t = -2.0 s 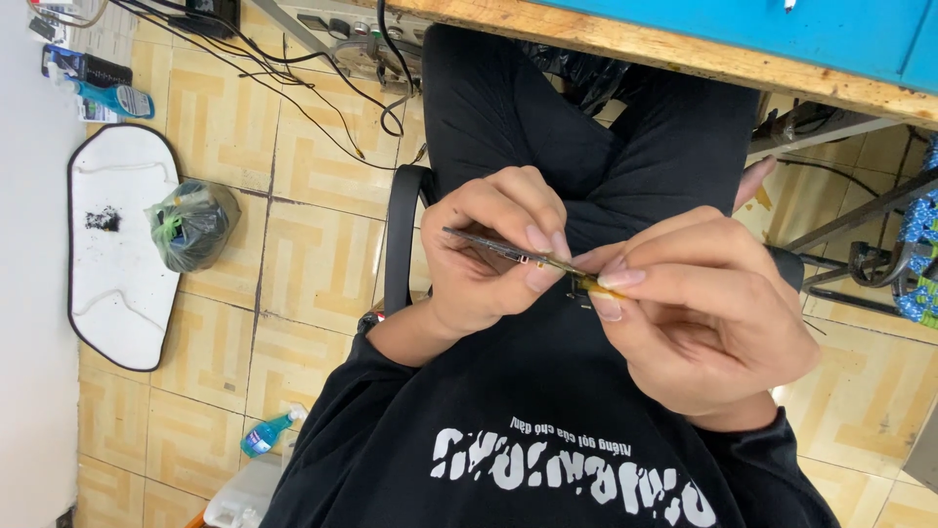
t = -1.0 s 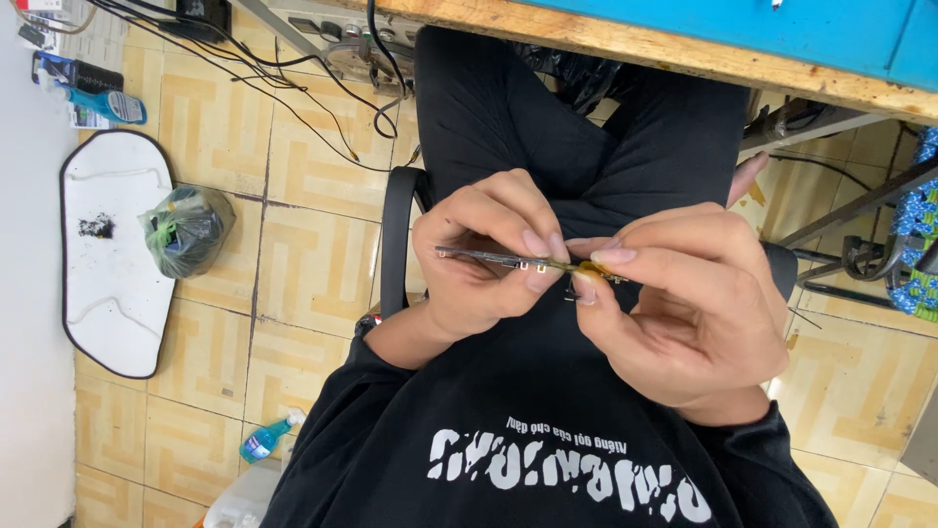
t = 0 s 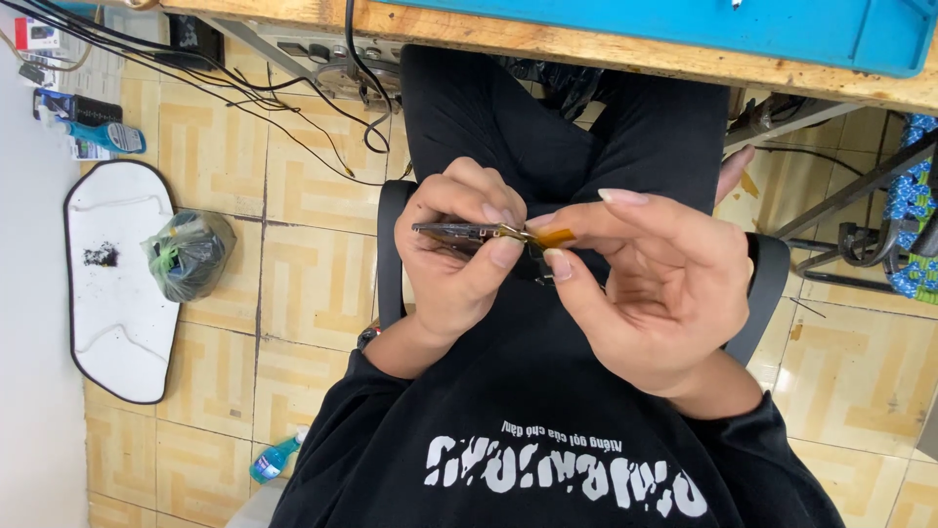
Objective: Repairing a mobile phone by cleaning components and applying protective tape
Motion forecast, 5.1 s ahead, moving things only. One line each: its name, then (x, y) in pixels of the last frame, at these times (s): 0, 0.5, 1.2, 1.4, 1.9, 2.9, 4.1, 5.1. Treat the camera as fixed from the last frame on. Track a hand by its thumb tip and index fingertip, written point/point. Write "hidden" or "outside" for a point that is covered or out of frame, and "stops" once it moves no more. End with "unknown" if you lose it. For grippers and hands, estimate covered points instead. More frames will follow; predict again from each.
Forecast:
phone display panel: (501, 238) (510, 258) (500, 272) (497, 277) (495, 290) (511, 261) (506, 241) (535, 286)
amber tape strip: (551, 238) (563, 264) (557, 268) (549, 275) (540, 300) (556, 253) (539, 247) (593, 304)
left hand: (512, 236)/(492, 224) (521, 260)/(498, 242) (528, 276)/(500, 261) (522, 291)/(501, 266) (520, 309)/(505, 275) (523, 267)/(503, 245) (521, 239)/(495, 225) (565, 306)/(567, 297)
right hand: (551, 256)/(616, 192) (545, 271)/(600, 222) (551, 280)/(594, 212) (553, 278)/(572, 234) (546, 294)/(552, 258) (551, 262)/(584, 237) (600, 248)/(550, 239) (598, 273)/(593, 274)

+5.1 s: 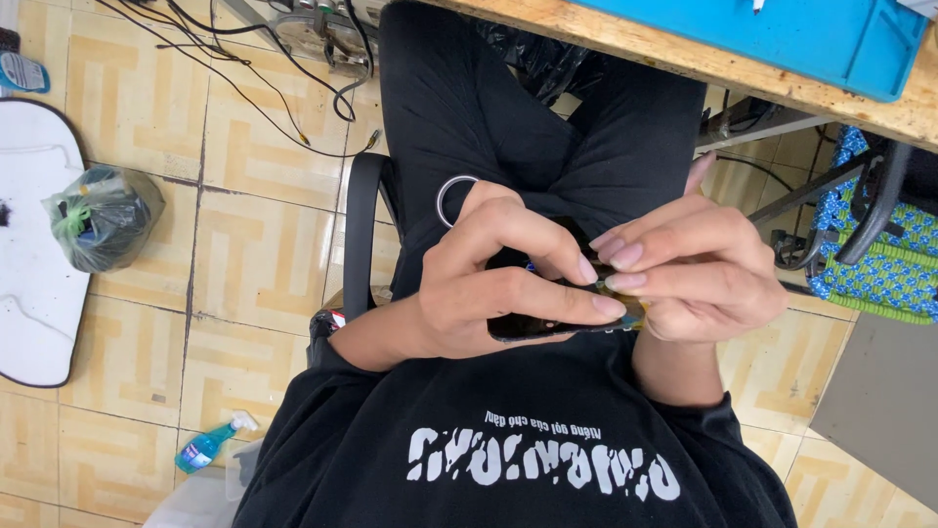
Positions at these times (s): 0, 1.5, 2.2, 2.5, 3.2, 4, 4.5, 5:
phone display panel: (564, 286) (564, 289) (565, 296) (568, 298) (568, 292) (553, 295) (621, 191) (628, 229)
amber tape strip: (627, 308) (614, 314) (612, 325) (613, 330) (610, 289) (612, 290) hidden hidden
left hand: (604, 310)/(610, 302) (593, 326)/(581, 321) (592, 346)/(583, 320) (586, 350)/(585, 335) (582, 301)/(581, 278) (586, 287)/(581, 262) (579, 241)/(585, 195) (579, 243)/(571, 215)
right hand: (626, 275)/(620, 276) (609, 298)/(611, 288) (630, 314)/(611, 300) (617, 317)/(609, 306) (690, 341)/(664, 263) (609, 303)/(624, 275) (730, 144)/(741, 140) (718, 200)/(735, 172)

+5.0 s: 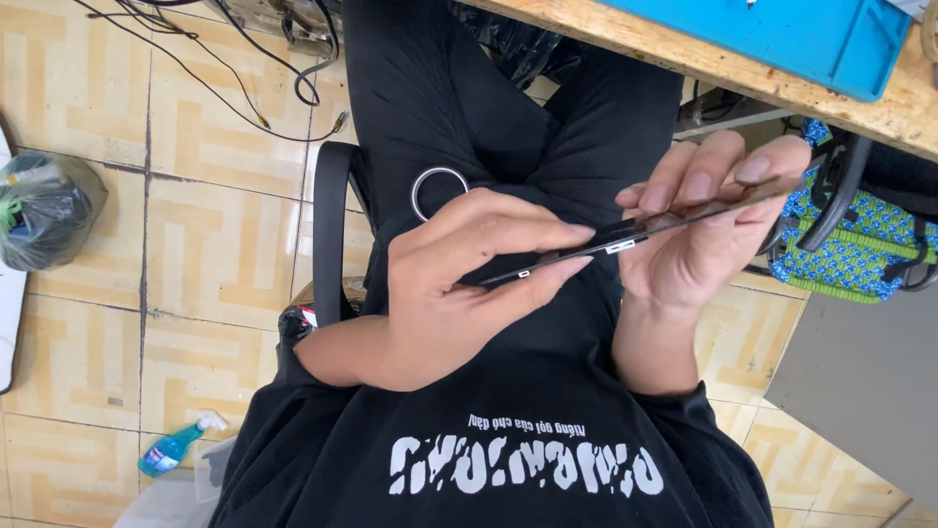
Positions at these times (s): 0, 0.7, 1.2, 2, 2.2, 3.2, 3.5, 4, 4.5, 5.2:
phone display panel: (630, 238) (651, 282) (651, 287) (601, 233) (546, 113) (456, 7) stops
amber tape roll: (440, 194) (440, 194) (440, 194) (440, 194) (455, 195) (563, 201) (566, 227) (552, 282) (546, 296) (540, 310)
left hand: (585, 259)/(579, 231) (591, 325)/(574, 301) (587, 320)/(578, 307) (577, 247)/(575, 213) (512, 147)/(496, 125) (465, 197)/(497, 106) (579, 304)/(569, 145) (522, 221)/(556, 211) (516, 282)/(527, 258) (517, 277)/(516, 269)
right hand: (727, 209)/(741, 178) (732, 259)/(719, 257) (713, 276)/(722, 268) (654, 212)/(717, 186) (660, 149)/(703, 49) (560, 232)/(559, 216) (557, 253)/(553, 227) (567, 271)/(556, 267) (577, 272)/(561, 280) (575, 300)/(565, 298)

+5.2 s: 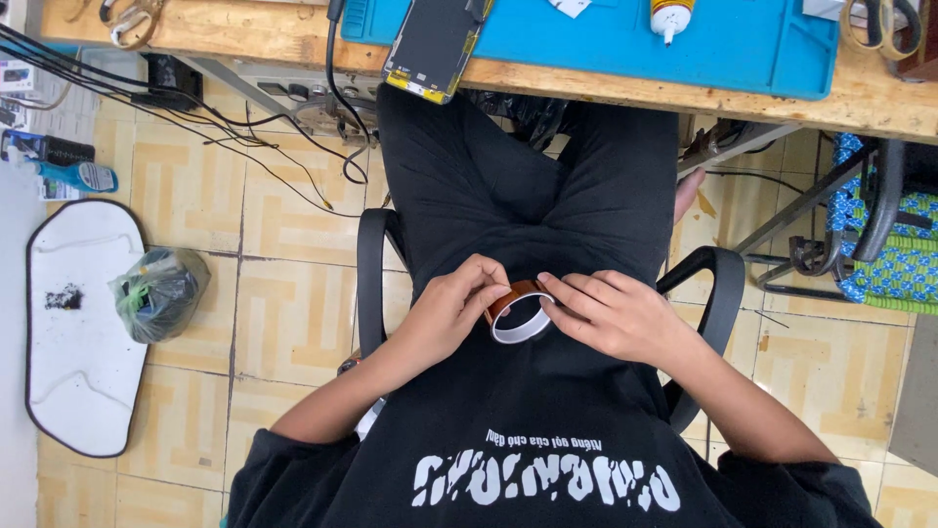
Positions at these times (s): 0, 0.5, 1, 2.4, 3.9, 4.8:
amber tape roll: (519, 312) (537, 314) (480, 290) (452, 263) (425, 255) (425, 255)
beige-handled scissors: (879, 23) (879, 23) (879, 23) (538, 268) hidden (795, 34)
amber tape strip: hidden hidden hidden (462, 228) (463, 196) (507, 206)
left hand: (507, 291)/(507, 285) (509, 275)/(512, 281) (462, 241)/(464, 242) (456, 213)/(456, 218) (431, 228)/(444, 199) (479, 213)/(495, 199)
right hand: (555, 304)/(548, 304) (570, 305)/(560, 304) outside/(926, 52) (558, 285)/(527, 255) (769, 53)/(756, 24) (522, 198)/(516, 173)

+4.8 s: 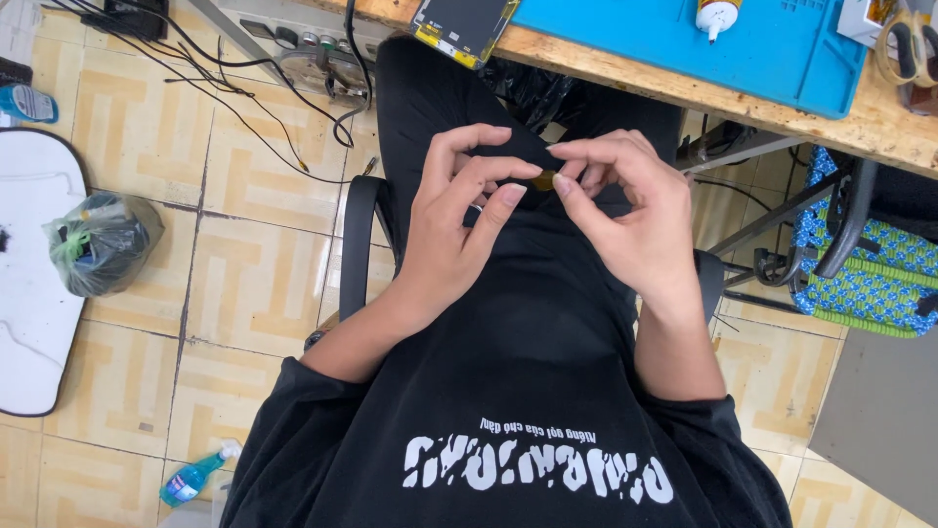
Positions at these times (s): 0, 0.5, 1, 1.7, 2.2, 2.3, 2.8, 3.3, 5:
phone display panel: (466, 22) (466, 22) (470, 7) (555, 87) (613, 212) (612, 213) (613, 223) (622, 220) (630, 241)
amber tape strip: (544, 180) (546, 196) (565, 181) (679, 234) (647, 282) (640, 282) (637, 288) (624, 282) (577, 237)
left hand: (517, 184)/(533, 171) (514, 187)/(540, 174) (451, 15)/outside (485, 96)/(486, 83) (524, 238)/(534, 246) (523, 233)/(536, 245) (548, 267)/(547, 266) (532, 268)/(545, 271) (567, 227)/(528, 220)
right hand: (555, 174)/(556, 146) (554, 188)/(557, 154) (563, 187)/(567, 171) (684, 230)/(704, 213) (681, 261)/(683, 278) (672, 272)/(671, 279) (657, 282)/(665, 282) (639, 282)/(638, 270) unknown

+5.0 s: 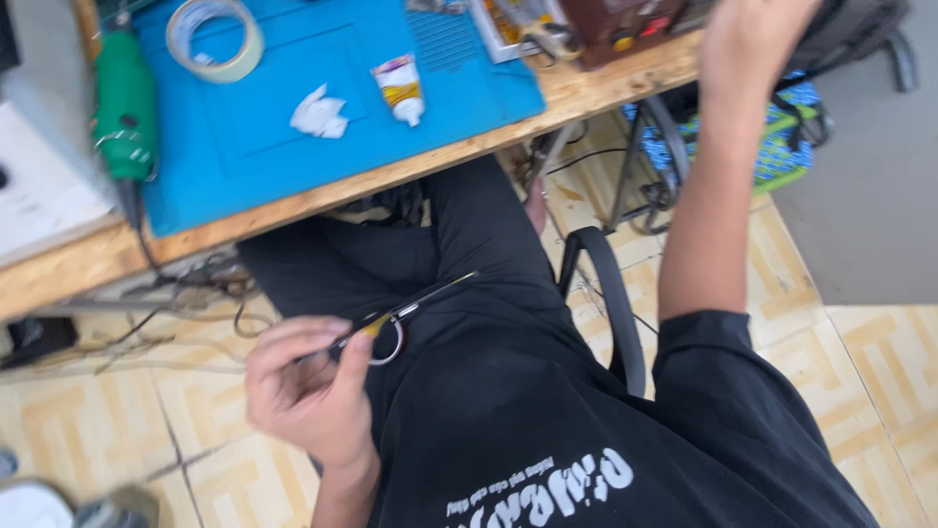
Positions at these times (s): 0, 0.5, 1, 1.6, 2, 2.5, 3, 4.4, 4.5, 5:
phone display panel: (399, 311) (371, 344) (369, 344) (383, 333) (405, 334) (387, 336) (372, 351) (389, 354) (390, 354) (377, 347)
amber tape strip: (374, 327) (388, 337) (390, 336) (392, 333) (394, 334) (393, 344) (386, 361) (412, 363) (413, 362) (396, 350)
left hand: (361, 326)/(324, 343) (377, 343)/(334, 360) (383, 349)/(334, 365) (391, 350)/(345, 363) (392, 357)/(355, 366) (390, 366)/(367, 370) (382, 384)/(364, 380) (399, 411)/(384, 413) (400, 412)/(384, 410) (377, 390)/(357, 381)

